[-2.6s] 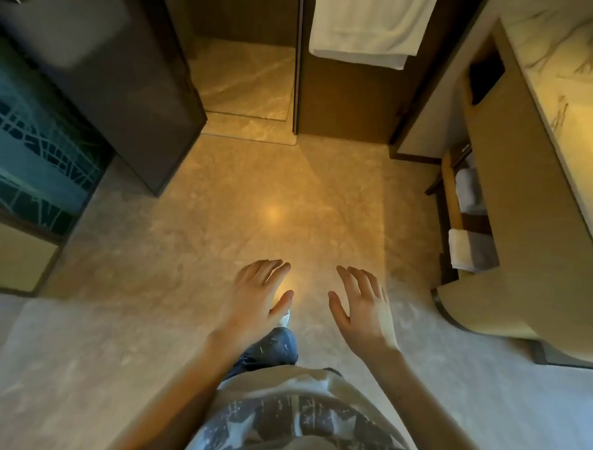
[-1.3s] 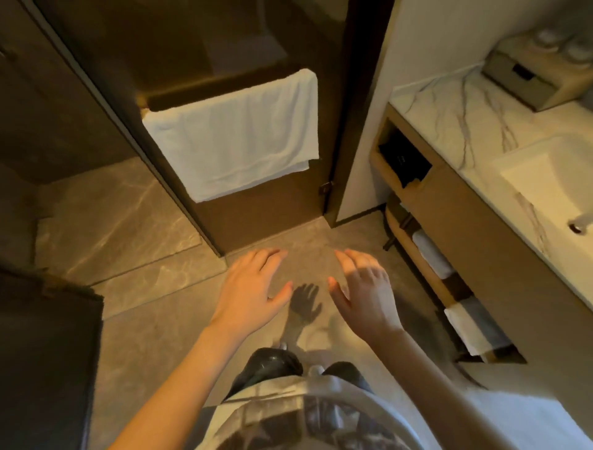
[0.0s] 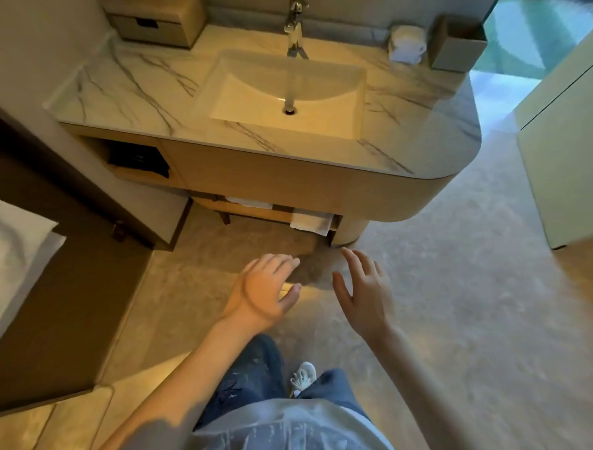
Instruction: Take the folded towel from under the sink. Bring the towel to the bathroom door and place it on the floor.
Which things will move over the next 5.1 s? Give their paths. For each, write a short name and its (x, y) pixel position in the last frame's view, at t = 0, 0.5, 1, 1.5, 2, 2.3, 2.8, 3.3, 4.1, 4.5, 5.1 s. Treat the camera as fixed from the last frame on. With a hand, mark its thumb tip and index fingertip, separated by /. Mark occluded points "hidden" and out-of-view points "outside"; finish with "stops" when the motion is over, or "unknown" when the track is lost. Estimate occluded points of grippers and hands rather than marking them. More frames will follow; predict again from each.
white towel: (311, 222) (311, 222) (311, 222) (311, 222) (312, 215) (311, 225) (311, 229) (309, 238) (331, 259) (362, 174) (244, 83)
left hand: (298, 283)/(295, 265) (308, 234)/(310, 220) (301, 243)/(301, 233) (297, 239)/(297, 230) (298, 220)/(297, 213) (297, 233)/(295, 225) (299, 230)/(298, 221) (297, 243)/(297, 228) (308, 272)/(304, 238) (318, 194)/(317, 139) (213, 100)/(193, 37)
right hand: (337, 271)/(345, 251) (328, 235)/(334, 221) (309, 249)/(312, 243) (311, 246)/(313, 236) (319, 226)/(325, 218) (319, 238)/(324, 230) (317, 234)/(325, 223) (314, 248)/(322, 235) (345, 283)/(357, 245) (381, 213)/(414, 156) (272, 119)/(285, 67)

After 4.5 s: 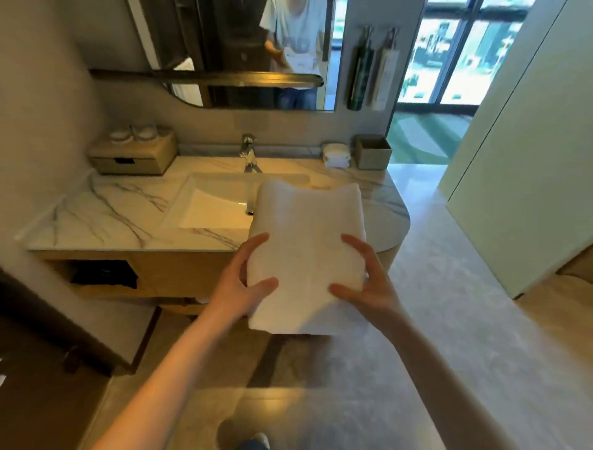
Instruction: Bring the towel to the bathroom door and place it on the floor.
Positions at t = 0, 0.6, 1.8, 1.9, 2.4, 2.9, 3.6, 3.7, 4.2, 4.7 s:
white towel: (308, 258) (197, 196) (287, 265) (331, 276) outside outside outside outside outside hidden
left hand: (276, 280)/(268, 236) (181, 217)/(166, 177) (278, 314)/(233, 325) (323, 327)/(285, 338) (590, 386)/(592, 418) outside outside outside outside unknown
right hand: (331, 287)/(344, 238) (232, 224)/(238, 187) (280, 274)/(240, 257) (314, 284)/(274, 267) (522, 330)/(498, 320) (592, 296)/outside outside outside outside unknown

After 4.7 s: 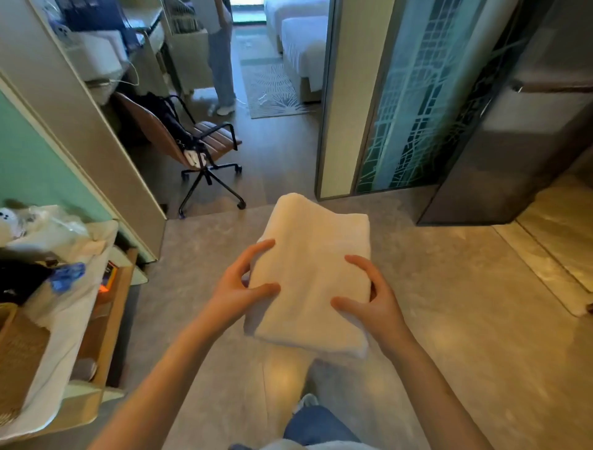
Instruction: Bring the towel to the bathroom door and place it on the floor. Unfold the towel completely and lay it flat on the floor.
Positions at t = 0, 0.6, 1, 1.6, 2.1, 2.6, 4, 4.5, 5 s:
white towel: (309, 276) (373, 167) (433, 144) (567, 145) outside outside (516, 283) stops
left hand: (281, 284)/(272, 243) (353, 165)/(357, 139) (413, 141)/(429, 122) (542, 141)/(562, 123) outside (588, 178)/outside (516, 281)/(525, 279) (515, 282)/(523, 280) (508, 280)/(518, 278)
right hand: (332, 300)/(347, 259) (382, 184)/(399, 162) (434, 160)/(460, 144) (569, 158)/outside outside outside (520, 282)/(531, 281) (517, 284)/(529, 283) (523, 293)/(526, 299)

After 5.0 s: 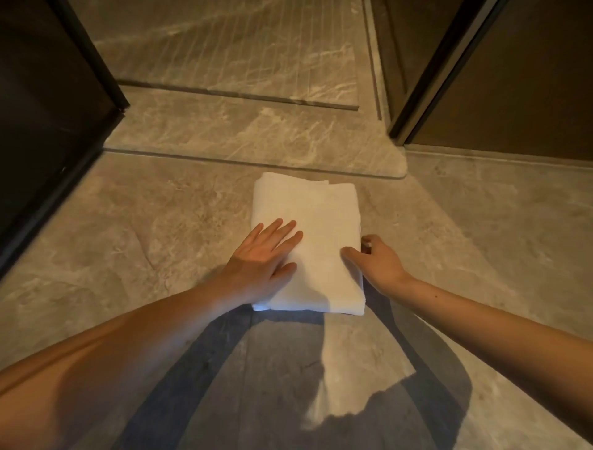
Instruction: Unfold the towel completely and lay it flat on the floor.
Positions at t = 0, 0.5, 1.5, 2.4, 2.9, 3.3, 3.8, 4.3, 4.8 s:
white towel: (309, 243) (305, 243) (306, 243) (303, 243) (295, 244) (288, 243) (282, 241) (246, 235) (246, 238)
left hand: (295, 261)/(300, 228) (324, 261)/(325, 235) (337, 271)/(330, 215) (309, 264)/(324, 217) (326, 243)/(303, 197) (309, 239)/(287, 194) (261, 246)/(282, 214) (175, 238)/(188, 200) (184, 228)/(195, 196)
right hand: (343, 248)/(355, 246) (363, 242)/(352, 243) (373, 237)/(351, 240) (359, 240)/(348, 239) (323, 229)/(303, 212) (312, 228)/(290, 215) (305, 256)/(308, 227) (297, 284)/(303, 224) (276, 244)/(289, 204)

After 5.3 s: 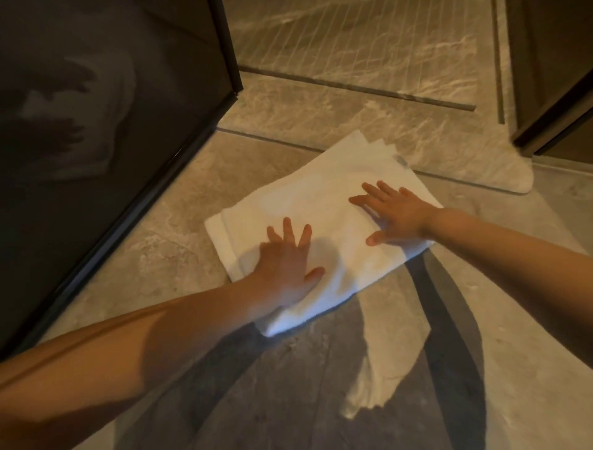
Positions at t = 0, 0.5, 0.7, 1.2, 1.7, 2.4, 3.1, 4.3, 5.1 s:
white towel: (324, 227) (314, 234) (295, 235) (297, 234) (298, 235) (294, 243) (302, 249) (354, 260) (340, 259)
left hand: (322, 268)/(305, 224) (278, 266)/(279, 233) (265, 271)/(259, 236) (207, 282)/(209, 256) (209, 272)/(199, 260) (233, 269)/(261, 243) (274, 260)/(298, 240) (350, 259)/(360, 233) (342, 258)/(352, 231)
right hand: (362, 242)/(350, 196) (303, 252)/(317, 211) (288, 251)/(292, 208) (287, 250)/(292, 208) (288, 250)/(293, 207) (241, 209)/(243, 202) (331, 222)/(312, 173) (490, 291)/(483, 246) (382, 273)/(391, 239)

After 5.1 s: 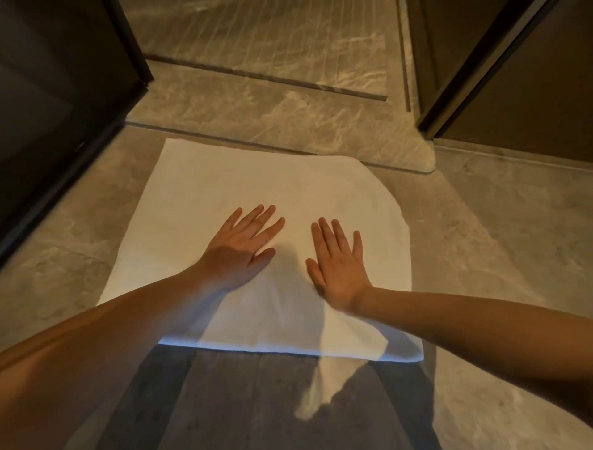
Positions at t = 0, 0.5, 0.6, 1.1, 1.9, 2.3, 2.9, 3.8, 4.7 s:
white towel: (269, 249) (269, 246) (269, 246) (268, 246) (267, 246) (266, 245) (267, 246) (266, 244) (238, 281)
left hand: (271, 248)/(279, 220) (271, 247)/(279, 219) (271, 247)/(279, 219) (269, 247)/(277, 219) (270, 247)/(278, 218) (269, 246)/(277, 218) (268, 246)/(277, 218) (269, 245)/(277, 217) (212, 287)/(218, 251)
right hand: (310, 257)/(316, 224) (388, 200)/(391, 184) (388, 204)/(392, 192) (368, 216)/(360, 200) (360, 192)/(380, 180) (388, 187)/(392, 169) (364, 188)/(383, 183) (389, 175)/(399, 164) (284, 244)/(268, 206)

